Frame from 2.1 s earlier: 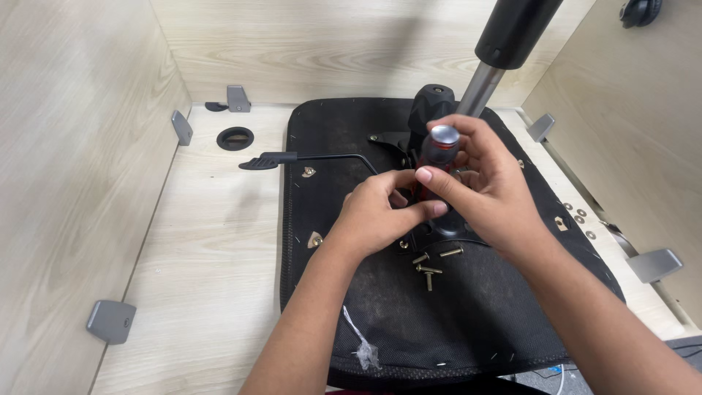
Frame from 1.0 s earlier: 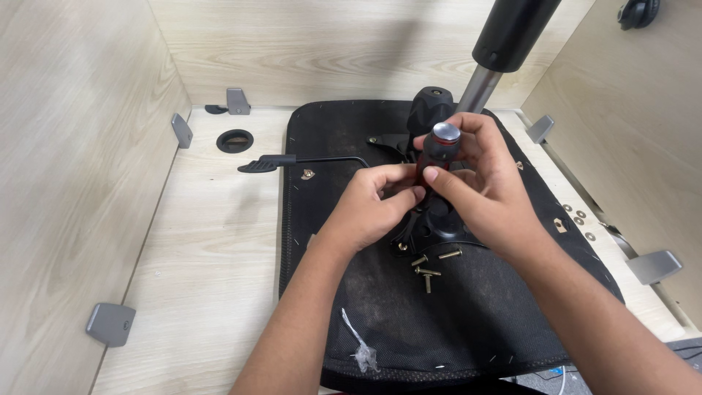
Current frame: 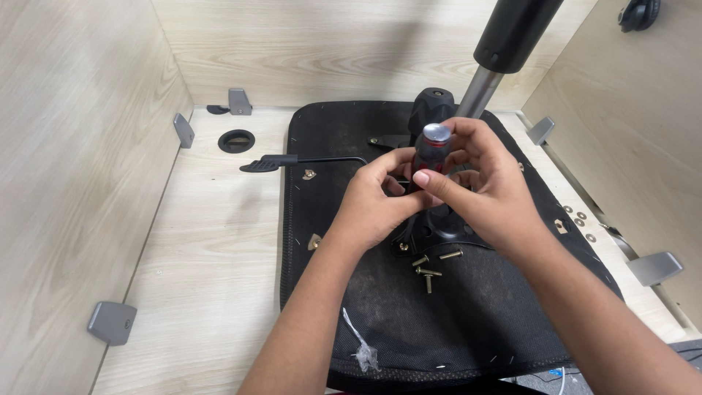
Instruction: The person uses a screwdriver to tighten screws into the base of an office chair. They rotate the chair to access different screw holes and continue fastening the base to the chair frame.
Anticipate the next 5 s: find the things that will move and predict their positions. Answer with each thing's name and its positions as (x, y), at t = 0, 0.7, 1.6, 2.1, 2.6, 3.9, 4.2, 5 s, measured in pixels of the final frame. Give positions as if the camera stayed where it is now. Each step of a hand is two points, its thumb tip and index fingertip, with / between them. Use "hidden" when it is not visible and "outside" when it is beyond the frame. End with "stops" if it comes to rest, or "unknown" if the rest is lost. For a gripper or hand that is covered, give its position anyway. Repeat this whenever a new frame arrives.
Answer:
left hand: (440, 198)/(421, 155) (443, 206)/(428, 177) (446, 201)/(431, 161) (430, 193)/(430, 164) (436, 194)/(439, 160) (437, 197)/(434, 165) (432, 189)/(426, 166) (444, 201)/(429, 170)
right hand: (419, 175)/(433, 133) (418, 177)/(425, 142) (428, 177)/(445, 141) (428, 184)/(443, 137) (423, 180)/(434, 150) (427, 173)/(433, 136) (440, 164)/(436, 138) (421, 186)/(433, 148)

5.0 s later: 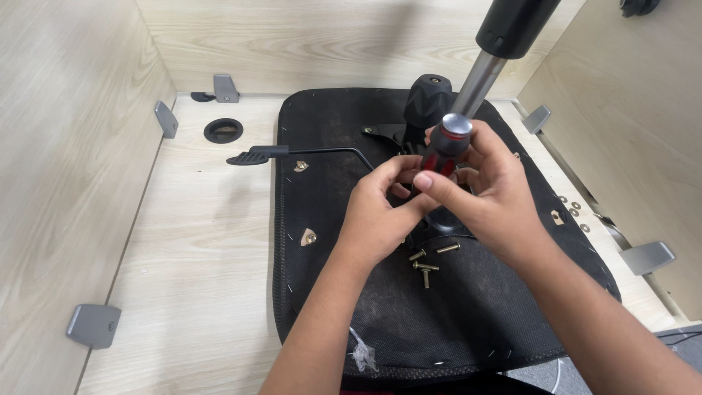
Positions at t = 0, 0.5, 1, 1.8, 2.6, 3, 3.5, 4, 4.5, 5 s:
left hand: (443, 195)/(427, 162) (432, 180)/(436, 154) (453, 195)/(440, 163) (444, 186)/(438, 152) (438, 178)/(434, 151) (446, 183)/(435, 155) (448, 195)/(433, 163) (442, 177)/(435, 153) (438, 185)/(437, 155) (441, 185)/(432, 158)
right hand: (421, 180)/(433, 140) (440, 164)/(438, 132) (437, 166)/(454, 133) (433, 168)/(442, 138) (444, 156)/(440, 116) (438, 163)/(453, 120) (430, 164)/(448, 126) (439, 165)/(447, 115) (436, 166)/(442, 123) (434, 168)/(445, 124)

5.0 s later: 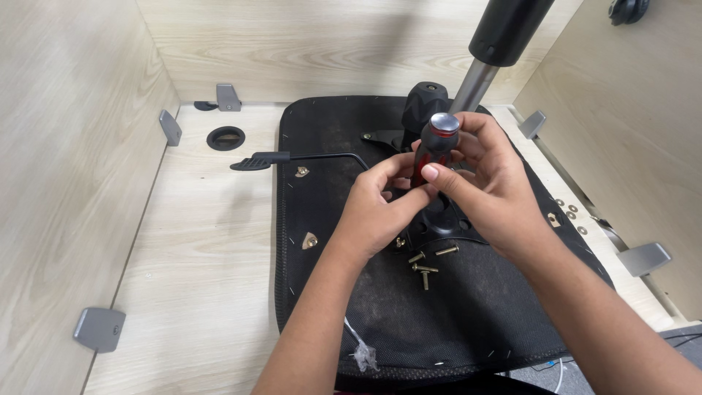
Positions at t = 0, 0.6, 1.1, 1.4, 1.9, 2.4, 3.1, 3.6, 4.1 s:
red and black screwdriver: (431, 157) (440, 156) stops
left hand: (436, 188)/(428, 163) (444, 195)/(425, 163) (447, 197)/(435, 167) (438, 180)/(436, 154) (449, 196)/(429, 162) (441, 182)/(434, 154) (441, 184)/(435, 157) (440, 186)/(432, 166) (449, 195)/(427, 159)

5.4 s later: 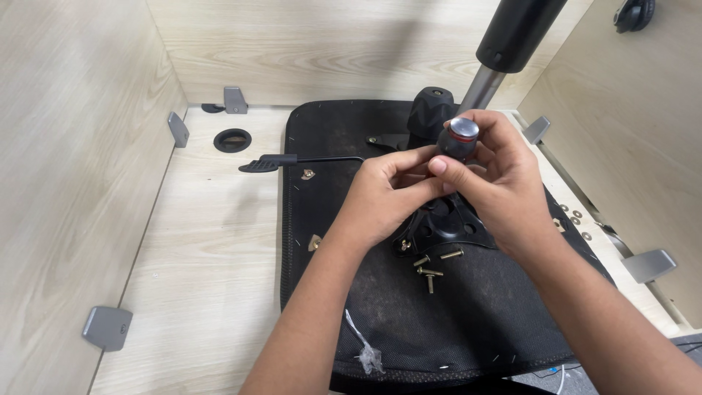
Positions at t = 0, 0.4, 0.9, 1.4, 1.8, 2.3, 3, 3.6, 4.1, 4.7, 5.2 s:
right hand: (436, 162)/(449, 127) (447, 155)/(456, 121) (442, 160)/(461, 116) (445, 158)/(451, 123) (455, 149)/(460, 112) (451, 153)/(463, 120) (449, 157)/(446, 129) (451, 158)/(459, 126) (444, 160)/(459, 128) (438, 162)/(451, 133) (437, 162)/(455, 132)

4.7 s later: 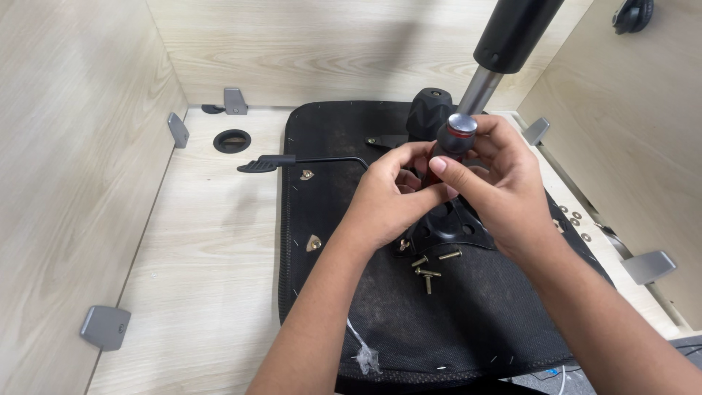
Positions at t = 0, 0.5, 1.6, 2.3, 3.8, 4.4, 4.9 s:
left hand: (453, 192)/(440, 155) (451, 189)/(445, 153) (442, 180)/(444, 149) (449, 185)/(436, 158) (448, 188)/(434, 161) (454, 194)/(445, 166) (442, 176)/(446, 151)
right hand: (438, 163)/(451, 134) (437, 163)/(455, 133) (454, 154)/(448, 135) (453, 153)/(447, 128) (443, 157)/(463, 124) (448, 157)/(466, 126) (461, 156)/(453, 126)

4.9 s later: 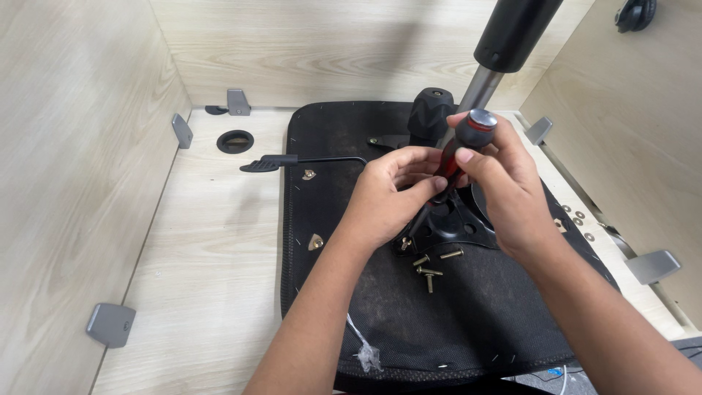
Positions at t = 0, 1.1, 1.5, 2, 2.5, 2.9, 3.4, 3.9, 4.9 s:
left hand: (443, 175)/(447, 150) (445, 179)/(447, 150) (454, 190)/(446, 167) (450, 185)/(442, 157) (432, 183)/(439, 150) (450, 200)/(442, 165) (438, 188)/(442, 156) (443, 187)/(443, 147) (451, 193)/(439, 170)
right hand: (462, 156)/(454, 126) (454, 157)/(448, 126) (444, 160)/(447, 127) (447, 160)/(454, 127) (458, 156)/(464, 124) (445, 160)/(453, 133) (462, 148)/(459, 114) (452, 159)/(463, 124) (447, 155)/(462, 118)

